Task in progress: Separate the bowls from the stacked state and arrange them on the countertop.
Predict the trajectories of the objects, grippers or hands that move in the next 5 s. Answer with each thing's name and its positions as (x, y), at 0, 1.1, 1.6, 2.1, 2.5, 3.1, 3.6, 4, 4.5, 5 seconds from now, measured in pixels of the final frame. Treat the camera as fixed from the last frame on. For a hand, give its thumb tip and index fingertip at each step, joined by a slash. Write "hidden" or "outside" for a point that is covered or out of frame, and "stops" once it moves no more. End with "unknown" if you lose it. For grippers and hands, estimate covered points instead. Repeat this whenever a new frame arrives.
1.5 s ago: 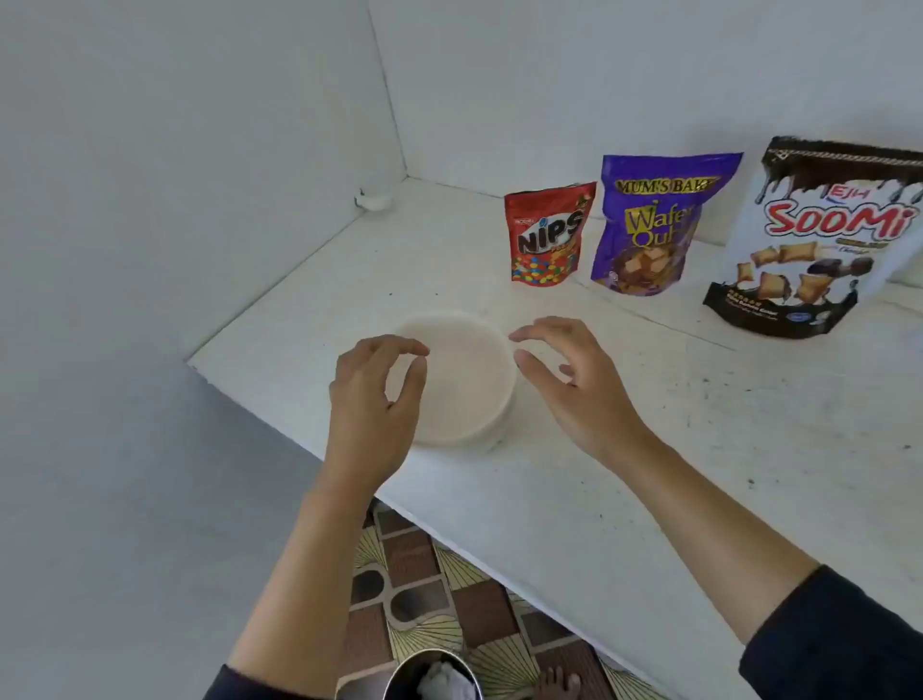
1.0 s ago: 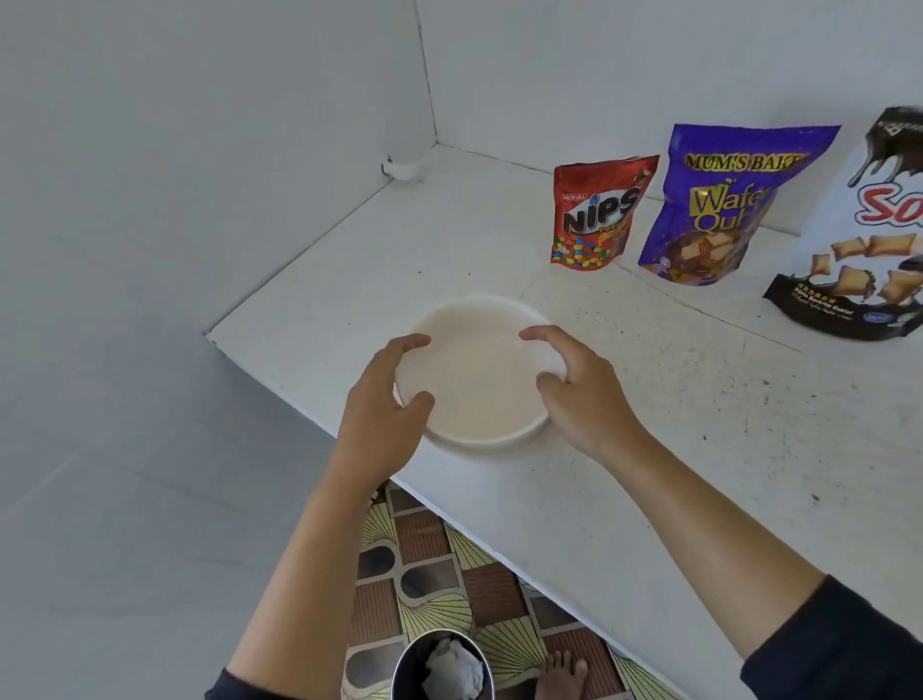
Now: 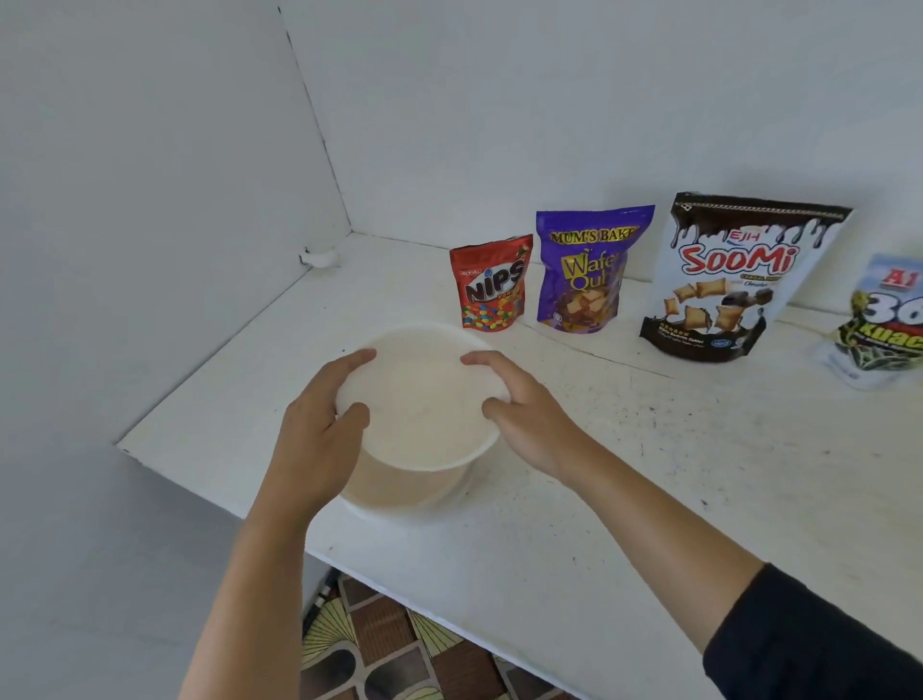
small white bowl: (423, 397) (601, 384) (600, 376) (592, 382) stops
small white bowl: (401, 476) (401, 476) (401, 476) (401, 476) (401, 476) (397, 442) (384, 419) (504, 361) (770, 380) (762, 415)
left hand: (353, 413)/(374, 350) (542, 385)/(562, 355) (560, 363)/(555, 344) (541, 300)/(557, 297) (391, 411)/(398, 393) (350, 477)/(352, 425) (328, 459)/(335, 401) (421, 382)/(428, 325) (703, 378)/(711, 327) (696, 415)/(703, 375)
right hand: (490, 407)/(454, 360) (643, 407)/(639, 367) (632, 385)/(631, 359) (595, 337)/(594, 315) (474, 412)/(464, 392) (463, 441)/(444, 403) (458, 410)/(431, 371) (574, 367)/(545, 319) (836, 411)/(824, 358) (815, 445)/(803, 401)

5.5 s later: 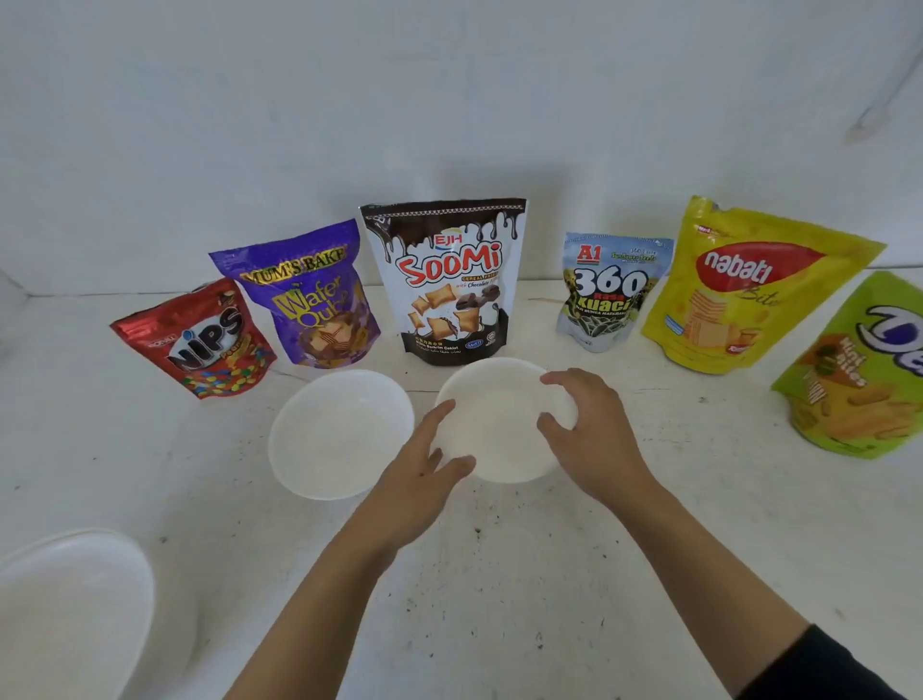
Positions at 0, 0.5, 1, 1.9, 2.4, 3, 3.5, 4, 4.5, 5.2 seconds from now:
small white bowl: (69, 621) (69, 621) (69, 621) (20, 597) (335, 448) (643, 408) (666, 417) stops
left hand: (472, 443)/(454, 392) (190, 483)/(176, 427) outside outside (238, 494)/(248, 413) (590, 429)/(590, 369) (624, 443)/(617, 387) (640, 411)/(632, 370) (464, 403)/(477, 393) outside
right hand: (542, 414)/(540, 377) (288, 455)/(280, 405) (71, 631)/(53, 600) (131, 567)/(54, 539) (418, 449)/(375, 390) (708, 420)/(688, 369) (725, 426)/(696, 383) (707, 402)/(698, 361) (546, 394)/(529, 360) (64, 617)/(41, 596)

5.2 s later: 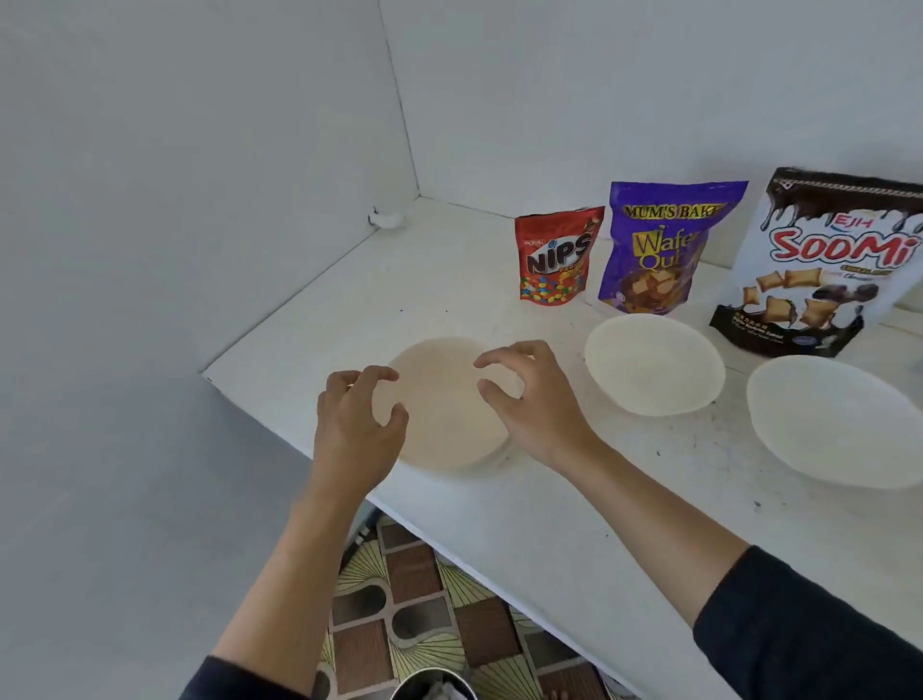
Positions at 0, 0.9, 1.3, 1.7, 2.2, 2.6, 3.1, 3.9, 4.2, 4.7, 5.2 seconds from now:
large white bowl: (444, 403) (451, 403) (444, 403) (510, 350) (642, 483) (622, 497) (613, 490) stops
large white bowl: hidden hidden (451, 436) (451, 436) (451, 436) (451, 436) (451, 436) (439, 415) (440, 416) (446, 385) (665, 351)
left hand: (399, 405)/(399, 374) (379, 430)/(403, 377) (375, 421)/(397, 368) (426, 362)/(457, 299) (556, 461)/(618, 411) (540, 474)/(598, 429) (514, 376)/(538, 347) (376, 427)/(391, 393) (377, 422)/(384, 389) (374, 392)/(389, 346) (572, 366)/(606, 296)
right hand: (482, 384)/(472, 365) (517, 398)/(488, 367) (519, 402)/(489, 366) (589, 359)/(567, 310) (712, 510)/(698, 451) (681, 522)/(667, 469) (602, 390)/(597, 369) (518, 406)/(494, 370) (518, 397)/(498, 366) (527, 363)/(505, 335) (758, 348)/(739, 316)

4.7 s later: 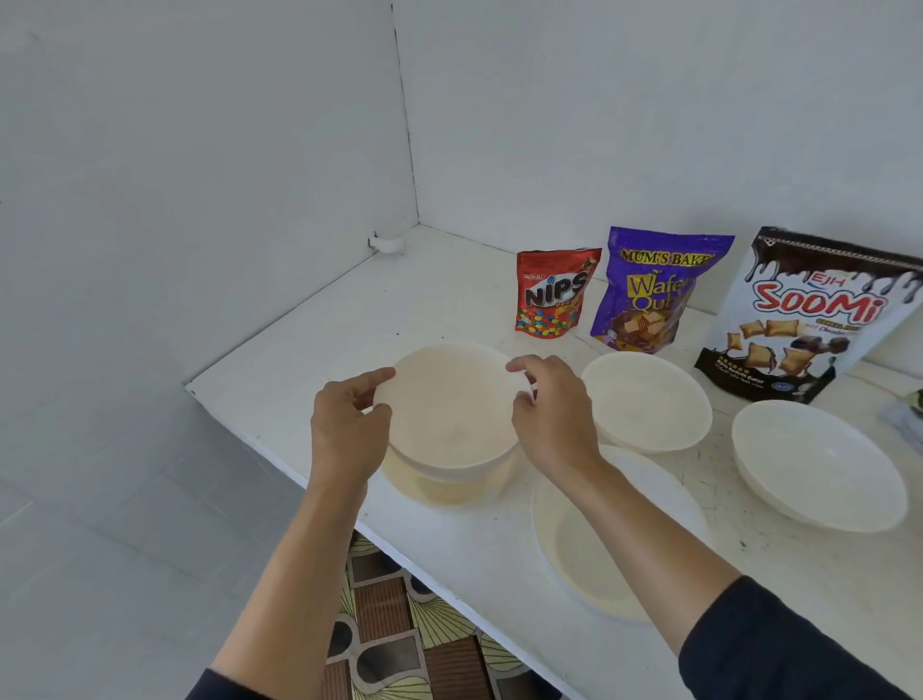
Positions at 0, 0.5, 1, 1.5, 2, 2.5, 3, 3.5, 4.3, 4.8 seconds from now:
large white bowl: (453, 408) (672, 387) (900, 593) (850, 644) (862, 602) stops
large white bowl: (447, 483) (447, 483) (447, 483) (447, 483) (447, 483) (447, 483) (451, 445) (483, 381) outside outside
left hand: (376, 412)/(395, 367) (578, 397)/(614, 332) (761, 562)/(828, 505) (729, 606)/(775, 541) (810, 526)/(839, 475) (510, 407)/(536, 392) (413, 441)/(414, 414) (405, 385)/(442, 344) (876, 513)/outside outside
right hand: (531, 391)/(509, 363) (754, 390)/(736, 358) outside outside/(878, 617) (905, 540)/(896, 511) (615, 401)/(606, 386) (485, 416)/(478, 399) (534, 354)/(513, 329) outside outside

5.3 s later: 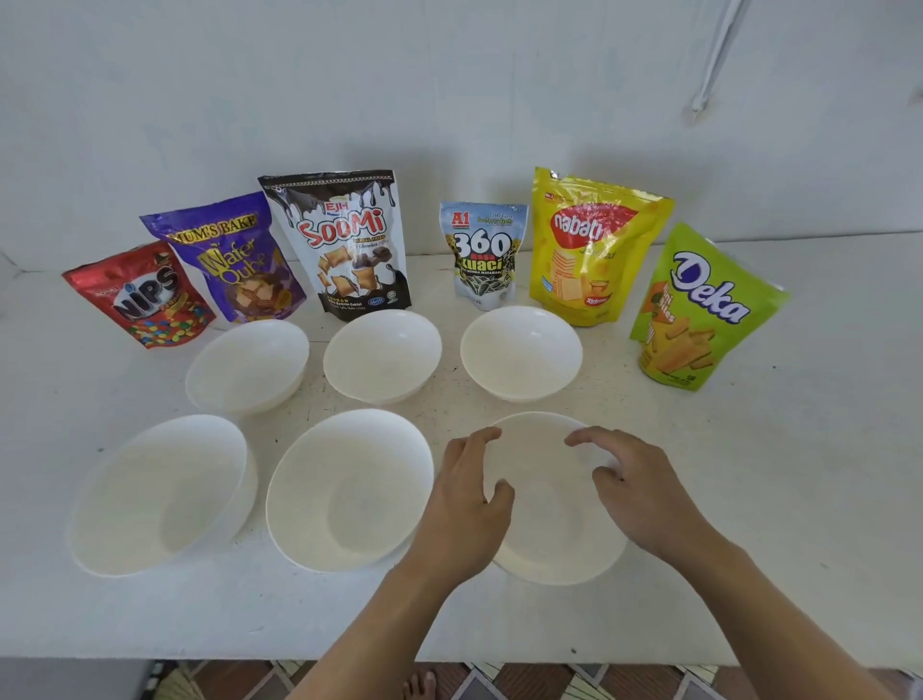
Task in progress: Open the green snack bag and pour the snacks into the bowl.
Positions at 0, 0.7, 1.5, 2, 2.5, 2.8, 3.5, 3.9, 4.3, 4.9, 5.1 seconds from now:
green Deka snack bag: (698, 310) (698, 310) (697, 309) (701, 321) (677, 316) (576, 249) (18, 327) outside (14, 426) (1, 436) outside
left hand: (499, 475)/(500, 421) (621, 291)/(641, 269) (666, 289)/(681, 260) (687, 268)/(709, 235) (655, 254)/(666, 235) (548, 178)/(559, 146) outside outside outside outside outside
right hand: (604, 469)/(562, 442) (706, 309)/(701, 296) (719, 304)/(723, 277) (763, 317)/(739, 286) (726, 279)/(722, 265) (629, 202)/(619, 191) (17, 262)/outside outside (6, 378)/outside outside outside

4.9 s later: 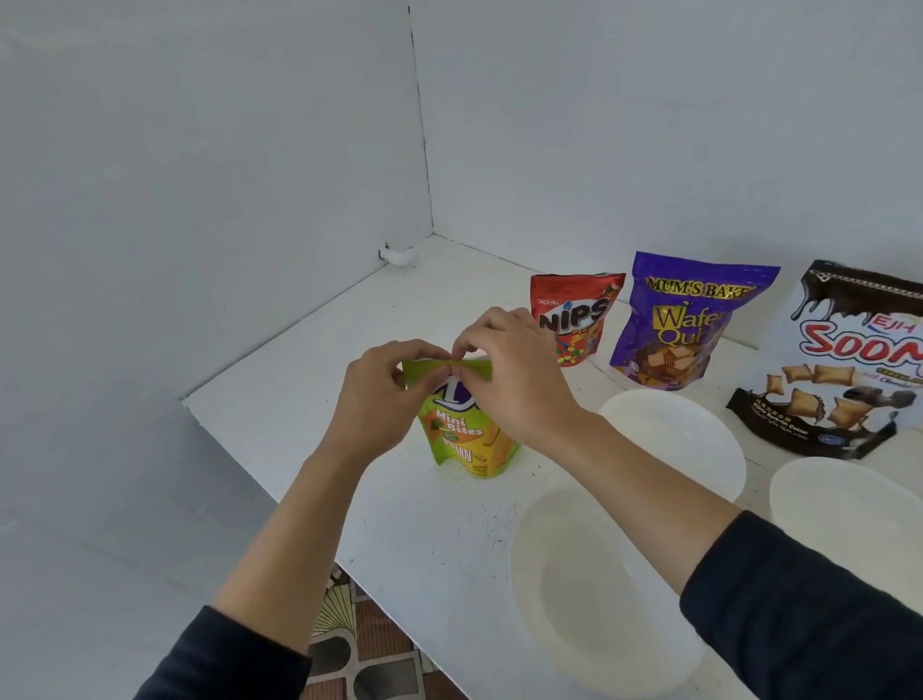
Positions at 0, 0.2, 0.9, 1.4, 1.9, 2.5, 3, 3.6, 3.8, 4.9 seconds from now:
green Deka snack bag: (467, 419) (460, 415) (466, 414) (466, 412) (468, 417) (477, 435) (479, 440) (486, 442) (487, 442) (472, 435)
left hand: (443, 364)/(450, 360) (427, 368)/(437, 358) (430, 373)/(445, 357) (432, 373)/(444, 369) (445, 359)/(453, 377) (459, 397)/(463, 393) (457, 403)/(471, 398) (482, 393)/(494, 388) (485, 398)/(502, 402) (449, 358)/(476, 361)
right hand: (452, 362)/(451, 354) (452, 358)/(449, 357) (465, 367)/(467, 365) (465, 362)/(470, 361) (462, 370)/(464, 361) (477, 389)/(471, 387) (476, 395)/(476, 395) (487, 396)/(487, 384) (495, 398)/(494, 388) (480, 435)/(486, 419)

